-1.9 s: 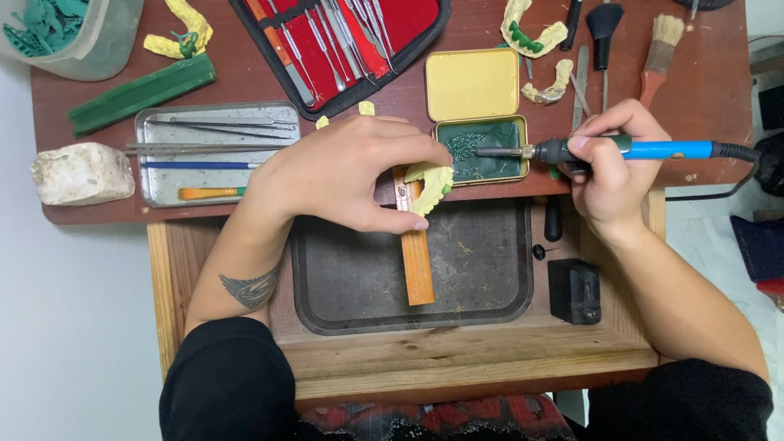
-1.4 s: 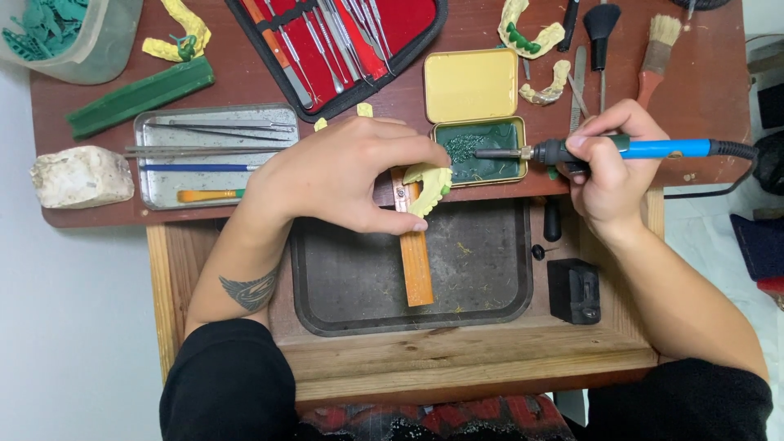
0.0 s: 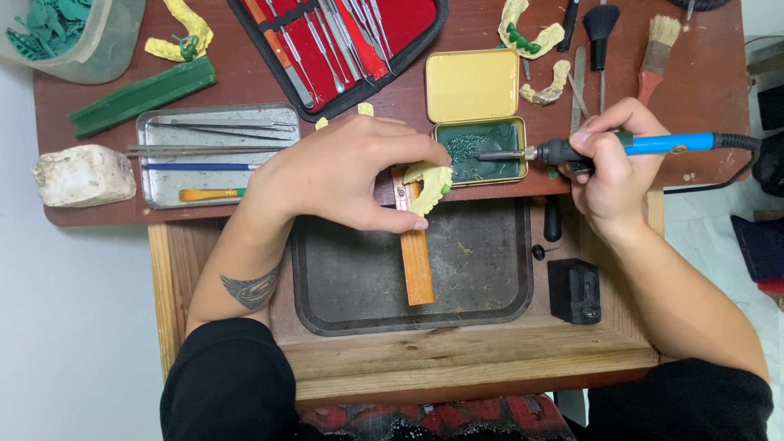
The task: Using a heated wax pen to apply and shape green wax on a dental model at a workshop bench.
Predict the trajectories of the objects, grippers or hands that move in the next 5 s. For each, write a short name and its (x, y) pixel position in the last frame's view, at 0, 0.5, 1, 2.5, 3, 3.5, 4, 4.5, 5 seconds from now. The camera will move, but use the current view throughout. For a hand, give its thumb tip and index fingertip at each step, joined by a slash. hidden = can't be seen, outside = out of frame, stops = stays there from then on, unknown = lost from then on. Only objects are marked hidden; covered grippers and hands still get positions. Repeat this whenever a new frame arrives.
blue and green wax pen: (612, 146) (612, 146) (613, 147) (614, 149) (592, 165) (581, 169) stops
right hand: (582, 134)/(591, 142) (582, 134)/(591, 142) (582, 133)/(589, 141) (595, 137)/(599, 140) (582, 170)/(581, 151) (573, 176)/(570, 155) stops

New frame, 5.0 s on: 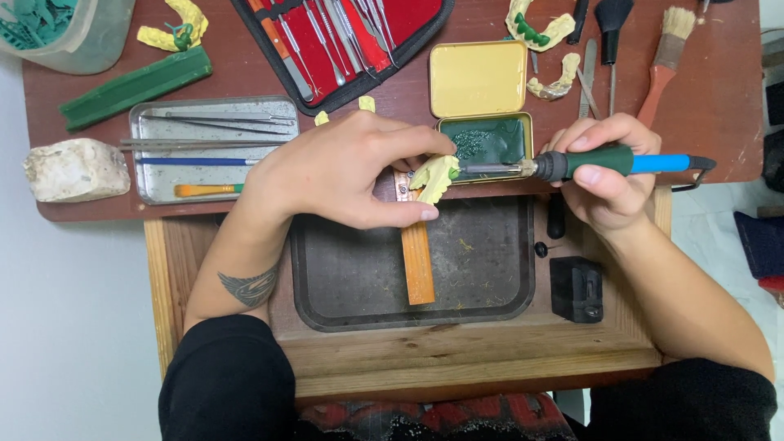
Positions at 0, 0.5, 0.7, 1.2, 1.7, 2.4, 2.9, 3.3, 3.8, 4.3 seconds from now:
blue and green wax pen: (588, 163) (587, 163) (587, 163) (586, 163) (587, 162) (586, 164) (586, 163) (587, 161) (594, 158) (612, 148)
left hand: (429, 214)/(450, 157) (430, 214)/(451, 156) (429, 212)/(451, 155) (430, 213)/(451, 155) (430, 213)/(451, 155) (430, 212)/(451, 155) (430, 214)/(451, 156) (430, 213)/(451, 155) (431, 214)/(449, 157) (428, 231)/(440, 169)
right hand: (579, 172)/(578, 150) (577, 172)/(578, 150) (579, 173)/(577, 151) (579, 172)/(578, 150) (576, 172)/(577, 150) (576, 171)/(577, 149) (576, 171)/(577, 149) (577, 170)/(578, 148) (587, 165)/(584, 141) (598, 150)/(600, 134)

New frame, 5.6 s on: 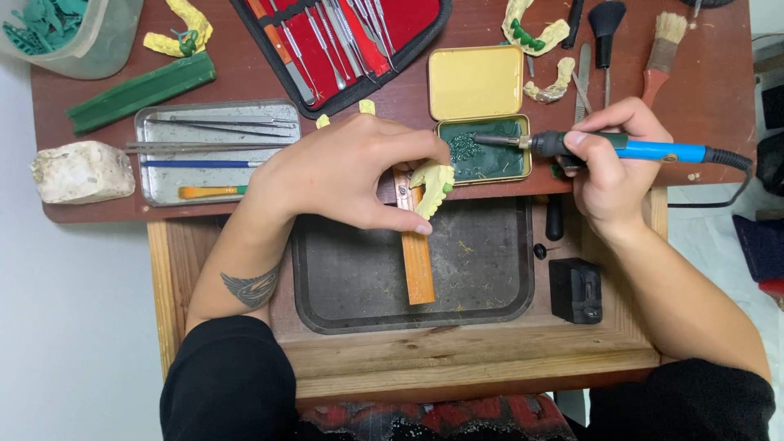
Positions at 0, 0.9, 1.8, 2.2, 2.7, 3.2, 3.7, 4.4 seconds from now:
blue and green wax pen: (606, 146) (607, 145) (609, 146) (609, 146) (608, 144) (611, 145) (597, 162) (580, 172)
right hand: (572, 133)/(583, 133) (573, 131)/(584, 134) (575, 133)/(587, 134) (576, 135)/(586, 134) (576, 133)/(586, 132) (579, 134)/(590, 133) (585, 168)/(584, 146) (571, 182)/(571, 158)

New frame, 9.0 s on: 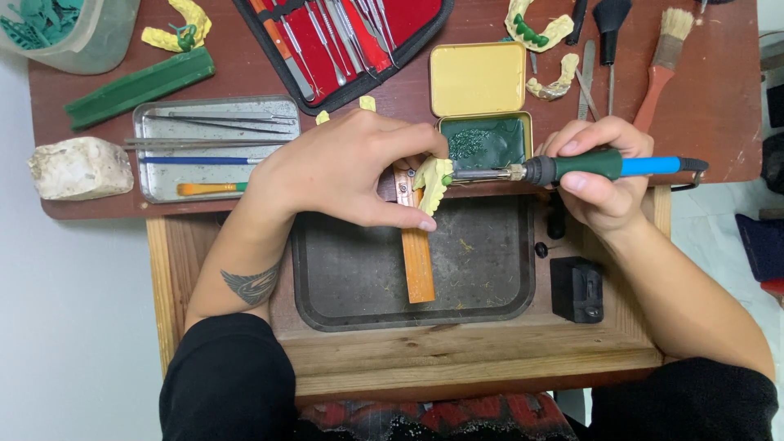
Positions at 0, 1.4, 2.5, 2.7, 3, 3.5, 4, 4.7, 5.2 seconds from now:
blue and green wax pen: (579, 168) (609, 149) (608, 153) (602, 153) (600, 151) stops
left hand: (430, 227)/(433, 165) (443, 212)/(458, 145) (428, 175)/(434, 159) (430, 171)/(453, 160) (429, 176)/(445, 161) (433, 181)/(446, 160) (428, 181)/(447, 164) (435, 187)/(443, 166) (430, 180)/(444, 163)
right hand: (567, 178)/(572, 152) (598, 150)/(598, 135) (583, 148)/(593, 136) (572, 142)/(582, 136) (569, 140)/(579, 134) (572, 136)/(584, 136) stops

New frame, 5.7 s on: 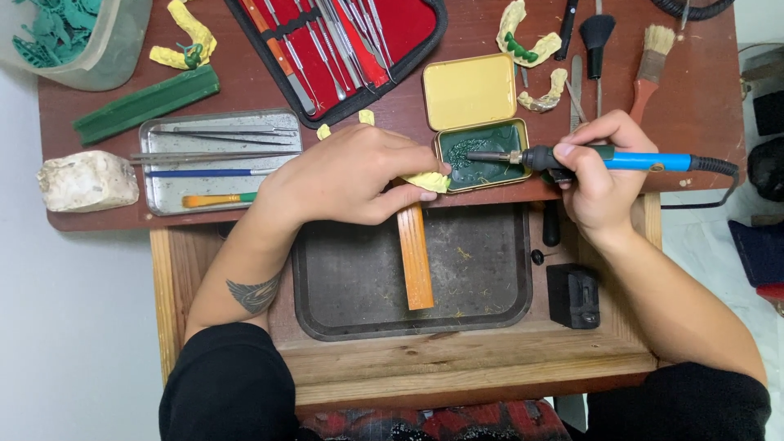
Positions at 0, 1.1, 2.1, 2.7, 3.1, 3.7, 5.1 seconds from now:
blue and green wax pen: (593, 158) (580, 170) (580, 170) (581, 171) (584, 174) (580, 177) (579, 177)
left hand: (429, 192)/(438, 176) (429, 187)/(423, 170) (432, 188)/(423, 169) (433, 189)/(424, 170) (433, 193)/(418, 179) stops
right hand: (564, 147)/(572, 146) (573, 179)/(571, 159) (573, 180)/(572, 159) (572, 181)/(573, 157) (577, 187)/(581, 163) (568, 192)/(573, 167) (567, 191)/(571, 166)

